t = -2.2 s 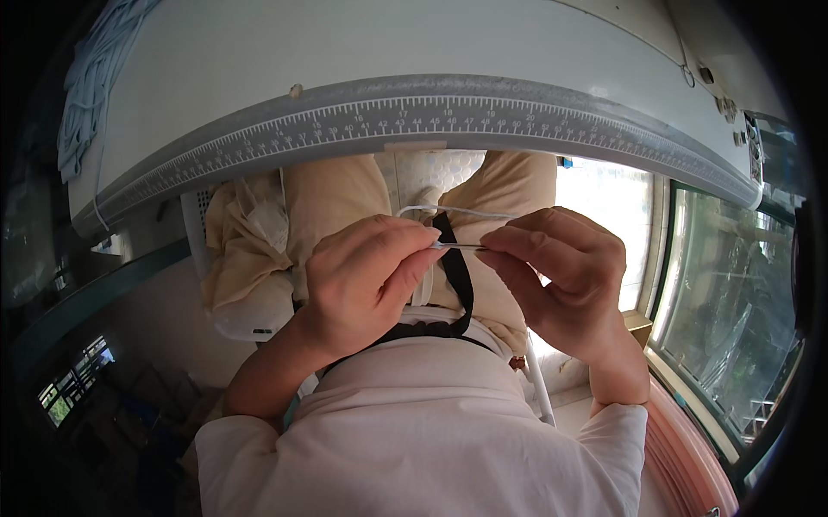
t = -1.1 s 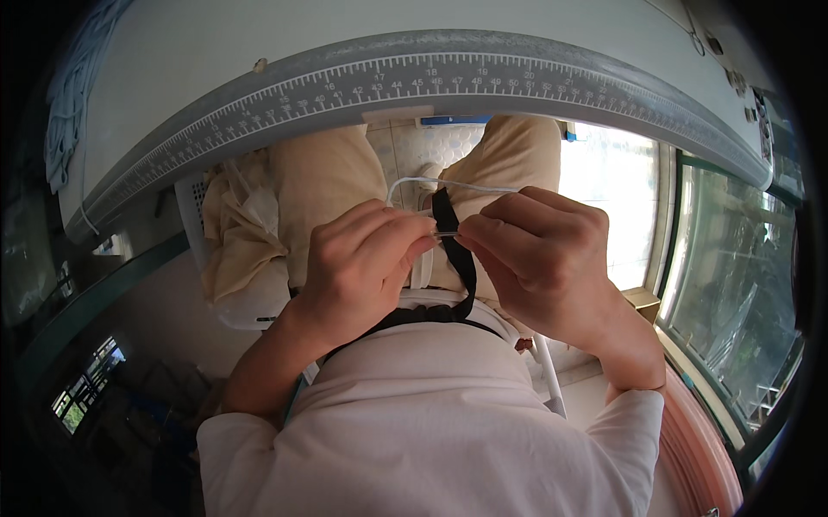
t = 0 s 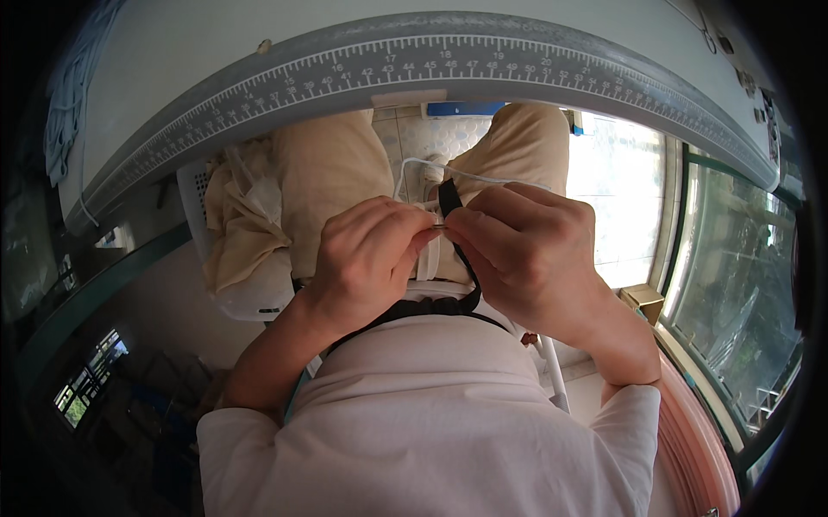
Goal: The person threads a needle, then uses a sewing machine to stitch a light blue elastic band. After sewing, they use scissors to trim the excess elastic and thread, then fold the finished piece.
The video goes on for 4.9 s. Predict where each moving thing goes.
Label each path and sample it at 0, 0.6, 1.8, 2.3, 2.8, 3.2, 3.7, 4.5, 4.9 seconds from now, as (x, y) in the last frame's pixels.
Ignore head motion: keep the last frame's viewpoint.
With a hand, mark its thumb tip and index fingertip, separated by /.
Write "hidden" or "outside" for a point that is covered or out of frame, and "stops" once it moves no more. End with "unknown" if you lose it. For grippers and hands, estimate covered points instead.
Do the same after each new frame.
light blue fabric cord: (417, 160) (418, 164) (417, 163) (415, 168) stops
metal tweezers: (444, 226) (478, 233) (450, 236) (444, 236) (432, 238) (473, 240) (463, 243) (453, 240) (460, 240)
left hand: (428, 227)/(427, 222) (420, 235)/(420, 225) (426, 236)/(423, 229) (425, 237)/(421, 230) (422, 242)/(416, 234) (418, 248)/(417, 239) (422, 249)/(421, 237) (435, 244)/(434, 230) (432, 246)/(435, 227)
right hand: (469, 233)/(466, 226) (495, 239)/(493, 226) (492, 263)/(476, 231) (487, 254)/(469, 231) (484, 264)/(458, 232) (507, 255)/(493, 231) (501, 263)/(483, 233) (497, 260)/(480, 237) (486, 250)/(483, 236)

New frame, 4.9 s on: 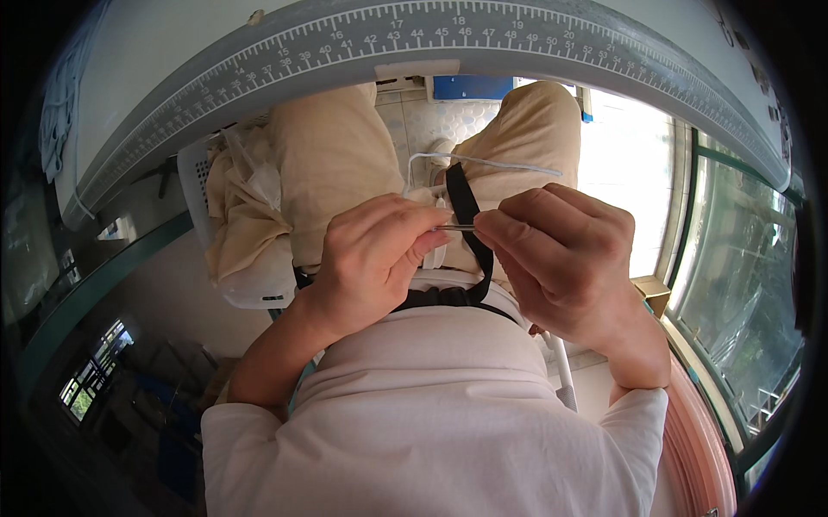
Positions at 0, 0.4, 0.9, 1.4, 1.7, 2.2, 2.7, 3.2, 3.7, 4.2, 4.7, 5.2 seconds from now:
metal tweezers: (471, 227) (471, 230) (470, 237) (476, 239) (476, 237) (469, 239) (468, 241) (490, 242) (468, 236) (466, 238) stops
left hand: (441, 233)/(445, 213) (445, 236)/(446, 215) (439, 238)/(429, 220) (437, 238)/(434, 227) (436, 237)/(438, 225) (428, 242)/(429, 231) (439, 242)/(438, 234) (429, 245)/(433, 231) (432, 236)/(438, 219) (442, 244)/(448, 232) (442, 246)/(439, 230) (443, 249)/(440, 237)
right hand: (499, 239)/(496, 223) (497, 241)/(497, 225) (494, 247)/(492, 234) (508, 249)/(496, 233) (507, 252)/(495, 236) (489, 248)/(487, 240) (500, 252)/(494, 239) (499, 255)/(501, 239) (488, 244)/(487, 229) (481, 274)/(471, 252) (490, 248)/(488, 239) (507, 262)/(506, 252)

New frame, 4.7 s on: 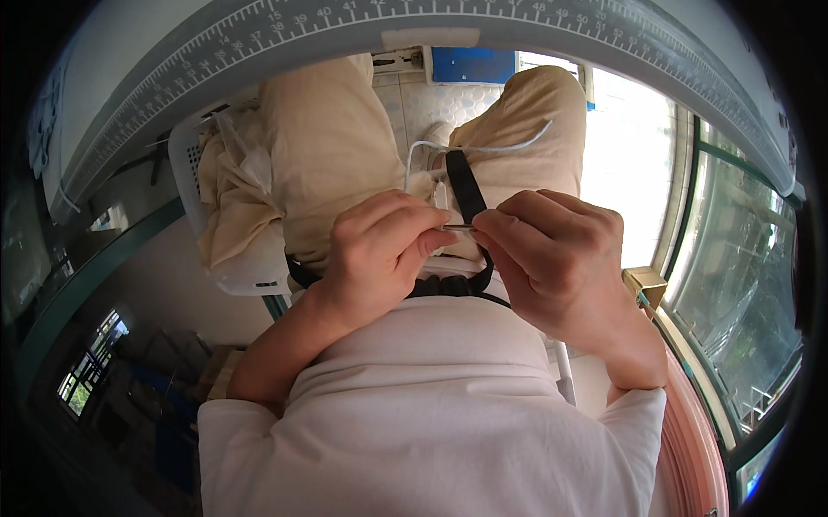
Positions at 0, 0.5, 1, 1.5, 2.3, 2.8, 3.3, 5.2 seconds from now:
light blue fabric cord: (420, 143) (422, 141) (421, 142) (423, 142) (425, 155) (425, 151) (423, 152) (432, 127)
metal tweezers: (470, 227) (472, 232) (457, 230) (463, 227) (497, 236) (490, 233) (497, 234) (498, 237)
left hand: (445, 233)/(442, 216) (445, 236)/(442, 223) (443, 233)/(439, 222) (442, 235)/(440, 225) (434, 232)/(441, 233) (437, 231)/(444, 237) (437, 231)/(445, 234) (442, 236)/(456, 227)
right hand: (496, 237)/(494, 227) (513, 252)/(513, 242) (473, 241)/(475, 239) (477, 234)/(480, 235) (509, 243)/(512, 229) (503, 242)/(507, 227) (513, 240)/(518, 227) (514, 244)/(519, 232)

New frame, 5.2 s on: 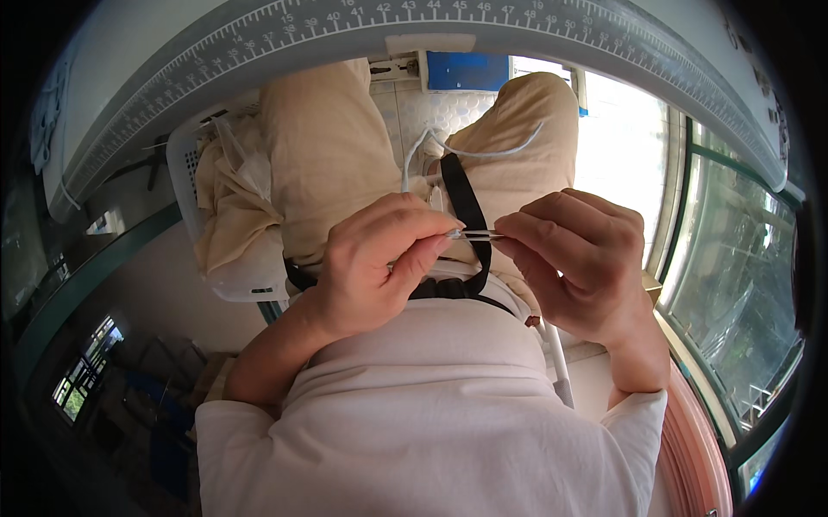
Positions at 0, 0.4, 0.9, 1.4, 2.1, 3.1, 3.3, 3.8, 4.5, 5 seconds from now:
metal tweezers: (493, 235) (492, 241) (486, 249) (489, 245) (485, 246) (476, 250) (473, 257) (461, 254) (469, 254) (478, 249)
left hand: (438, 236)/(451, 227) (443, 241)/(453, 237) (448, 252)/(456, 247) (447, 251)/(455, 238) (448, 250)/(456, 234) (441, 259)/(452, 244) (442, 266)/(448, 257) (444, 261)/(439, 252) (440, 256)/(443, 248) (431, 247)/(442, 247)
right hand: (509, 243)/(513, 230) (510, 247)/(510, 235) (490, 259)/(490, 247) (490, 253)/(493, 244) (498, 252)/(501, 243) (494, 258)/(497, 251) (499, 262)/(498, 256) (477, 263)/(480, 258) (483, 257)/(487, 254) (487, 255)/(491, 245)

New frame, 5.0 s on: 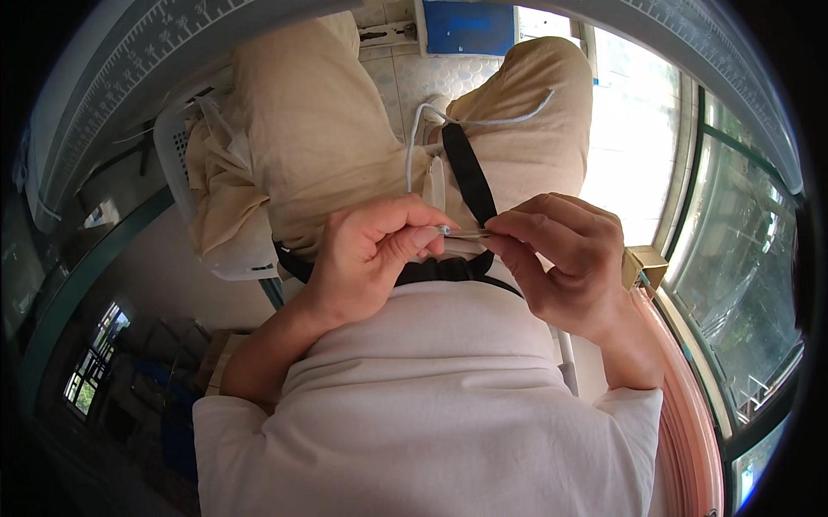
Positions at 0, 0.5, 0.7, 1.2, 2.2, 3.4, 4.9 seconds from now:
metal tweezers: (485, 234) (487, 235) (483, 242) (495, 236) (517, 241) hidden hidden
left hand: (432, 230)/(444, 229) (436, 232)/(448, 228) (439, 236)/(449, 233) (434, 239)/(443, 232) (451, 209)/(448, 205) unknown
right hand: (496, 240)/(500, 230) (487, 244)/(487, 239) (486, 249)/(487, 248) (492, 242)/(498, 232) (496, 224)/(486, 208) unknown

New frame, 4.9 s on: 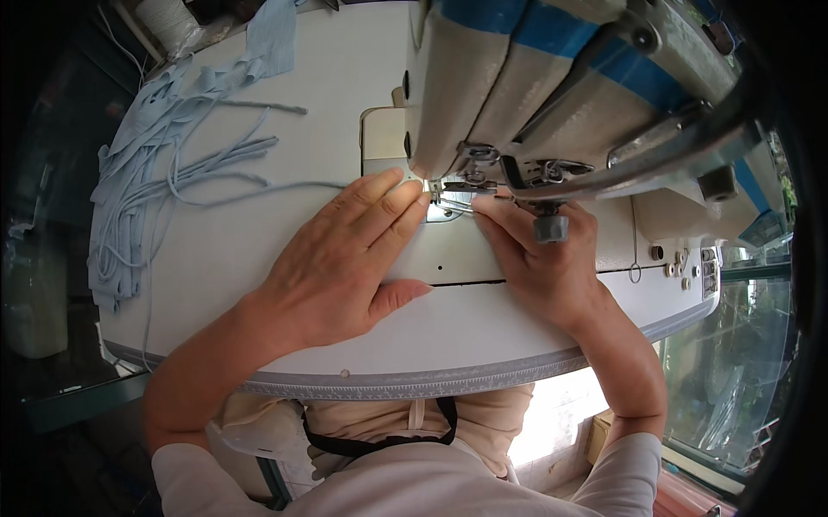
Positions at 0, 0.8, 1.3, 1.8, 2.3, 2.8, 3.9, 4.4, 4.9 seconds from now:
metal tweezers: (470, 208) (463, 208) (461, 207) (478, 209) (466, 208) (465, 203) (471, 202) (488, 205) hidden
left hand: (421, 287)/(423, 194) (416, 277)/(419, 205) (401, 240)/(420, 205) (415, 208)/(411, 202) (408, 230)/(415, 203) (408, 275)/(431, 206) (415, 271)/(428, 196) stops
right hand: (493, 221)/(489, 216) (487, 220)/(489, 214) (483, 216)/(493, 218) (491, 217)/(504, 216) (482, 217)/(502, 221) (484, 214)/(498, 218) (488, 208)/(490, 199) (494, 217)/(497, 203) (505, 185)/(513, 177)

